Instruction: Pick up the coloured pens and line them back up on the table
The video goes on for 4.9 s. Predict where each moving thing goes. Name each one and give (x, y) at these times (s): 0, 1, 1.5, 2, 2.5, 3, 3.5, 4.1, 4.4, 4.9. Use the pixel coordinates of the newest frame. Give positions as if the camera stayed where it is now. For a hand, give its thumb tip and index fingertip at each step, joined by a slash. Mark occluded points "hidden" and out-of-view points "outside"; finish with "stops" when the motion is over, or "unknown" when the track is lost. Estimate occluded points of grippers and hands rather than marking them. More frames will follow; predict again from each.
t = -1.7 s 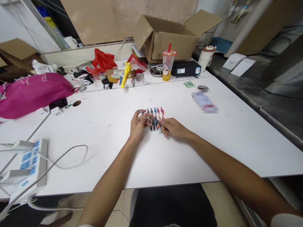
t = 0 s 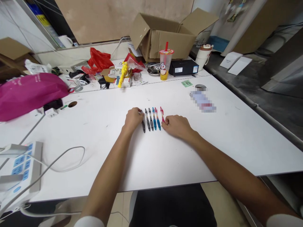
red pen: (163, 118) (149, 116) (150, 117) (148, 117) (149, 117) (148, 114) (143, 114) (144, 114) (144, 113) (148, 116)
left hand: (144, 115)/(142, 112) (144, 111)/(145, 112) (143, 111)/(144, 114) (140, 111)/(141, 115) (140, 112)/(141, 115) (129, 114)/(134, 115) (129, 110)/(133, 113) (129, 109)/(133, 112) (120, 110)/(125, 111) (135, 111)/(138, 113)
right hand: (165, 124)/(169, 128) (157, 116)/(155, 126) (157, 119)/(157, 120) (158, 119)/(156, 115) (157, 119)/(156, 119) (162, 113)/(163, 112) (166, 110)/(165, 109) (160, 113)/(161, 118) (162, 112)/(163, 117) (158, 116)/(159, 121)

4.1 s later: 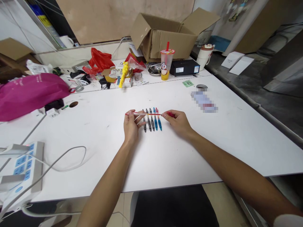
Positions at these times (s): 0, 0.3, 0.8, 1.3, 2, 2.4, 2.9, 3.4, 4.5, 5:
red pen: (146, 114) (146, 113) (150, 116) (149, 116) (152, 117) (152, 117) (151, 117) (150, 117) (147, 123) (149, 120)
left hand: (130, 109)/(134, 112) (122, 110)/(127, 111) (136, 111)/(140, 113) (132, 111)/(136, 113) (140, 111)/(143, 113) (147, 113)/(147, 115) (143, 112)/(142, 115) (144, 111)/(143, 115) (141, 112)/(137, 110) (149, 113)/(142, 106)
right hand: (162, 114)/(163, 118) (164, 112)/(165, 117) (160, 117)/(160, 121) (161, 117)/(158, 116) (160, 121)/(155, 117) (161, 118)/(161, 119) (159, 119)/(160, 125) (159, 119)/(159, 127) (161, 118)/(164, 126) (154, 132)/(163, 137)

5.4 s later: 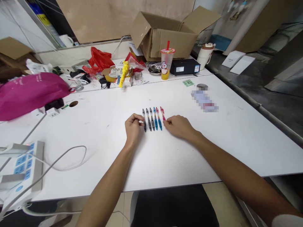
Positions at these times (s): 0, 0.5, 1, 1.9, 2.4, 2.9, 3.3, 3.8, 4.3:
pen with blue grip and red top: (159, 119) (159, 118) (165, 110) (150, 118) (149, 118) (149, 117) stops
left hand: (140, 124)/(142, 121) (139, 128)/(141, 128) (140, 122)/(144, 121) (145, 110)/(146, 116) (143, 110)/(145, 115) (140, 110)/(145, 116) (132, 109)/(137, 115) (135, 109)/(139, 114) (137, 109)/(140, 114)
right hand: (166, 122)/(174, 128) (161, 131)/(156, 120) (167, 111)/(162, 109) (157, 123)/(158, 128) (158, 121)/(158, 117) (159, 120)/(159, 119) (169, 108)/(169, 110) (161, 117)/(160, 115) (160, 117)/(159, 118)

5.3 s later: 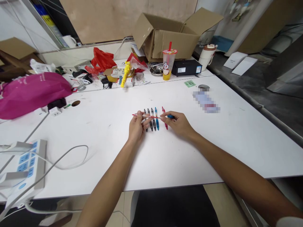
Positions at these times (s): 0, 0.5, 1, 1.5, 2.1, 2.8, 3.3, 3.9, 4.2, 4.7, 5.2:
pen with blue grip and red top: (151, 117) (151, 116) (154, 118) (153, 118) (151, 117) (151, 118) (149, 121) (157, 116) (162, 117) stops
left hand: (140, 110)/(144, 114) (137, 110)/(141, 113) (144, 111)/(147, 113) (148, 112)/(148, 115) (145, 111)/(145, 114) (147, 111)/(145, 113) (144, 112)/(140, 109) (143, 111)/(140, 107) (143, 112)/(144, 112) (143, 113)/(145, 114) (144, 113)/(146, 115)
right hand: (162, 117)/(160, 118) (161, 120)/(158, 118) (161, 121)/(157, 117) (161, 119)/(160, 121) (161, 119)/(161, 123) (160, 121)/(164, 129) (167, 113)/(166, 119) (157, 130)/(153, 124) (161, 126)/(159, 124) (161, 130)/(160, 129) (158, 129)/(153, 121)

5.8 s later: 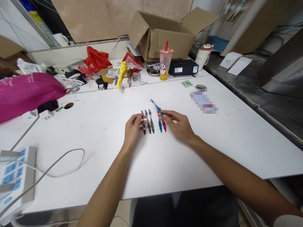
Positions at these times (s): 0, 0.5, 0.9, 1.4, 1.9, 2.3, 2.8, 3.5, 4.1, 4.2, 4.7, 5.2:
blue pen: (158, 108) (150, 120) (152, 120) (149, 119) (150, 120) (149, 118) (141, 116) (147, 116) (145, 116) (145, 116) (148, 117) (148, 117)
left hand: (141, 115)/(144, 116) (146, 114)/(146, 116) (147, 114)/(146, 117) (144, 113)/(145, 116) (144, 113)/(144, 117) (135, 113)/(138, 117) (126, 113)/(130, 117) (134, 111)/(136, 115) (128, 110)/(131, 114) (129, 111)/(132, 114) (138, 112)/(140, 116) (135, 112)/(137, 116)
right hand: (164, 117)/(160, 113) (159, 118)/(154, 129) (158, 125)/(161, 132) (160, 121)/(159, 118) (159, 123)/(158, 116) (160, 121)/(160, 118) (170, 109)/(172, 111) (163, 117)/(163, 120) (165, 114)/(165, 119) (165, 113)/(164, 119) (163, 114)/(162, 122) (163, 117)/(160, 118)

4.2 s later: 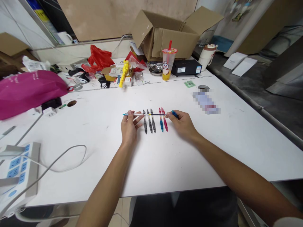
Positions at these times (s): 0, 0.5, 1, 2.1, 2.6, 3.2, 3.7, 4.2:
blue pen: (147, 115) (150, 116) (150, 116) (153, 119) (151, 119) (151, 120) (150, 122) (148, 125)
left hand: (131, 109)/(134, 112) (140, 111)/(142, 115) (136, 111)/(139, 115) (148, 114)/(148, 116) (147, 113)/(145, 115) (148, 114)/(147, 116) (147, 114)/(139, 108) (146, 114)/(143, 110)
right hand: (167, 113)/(166, 119) (165, 114)/(164, 122) (165, 117)/(162, 117) (160, 123)/(160, 121) (160, 123)/(160, 125) (160, 122)/(160, 130) (161, 120)/(157, 130) (157, 140)/(151, 129)

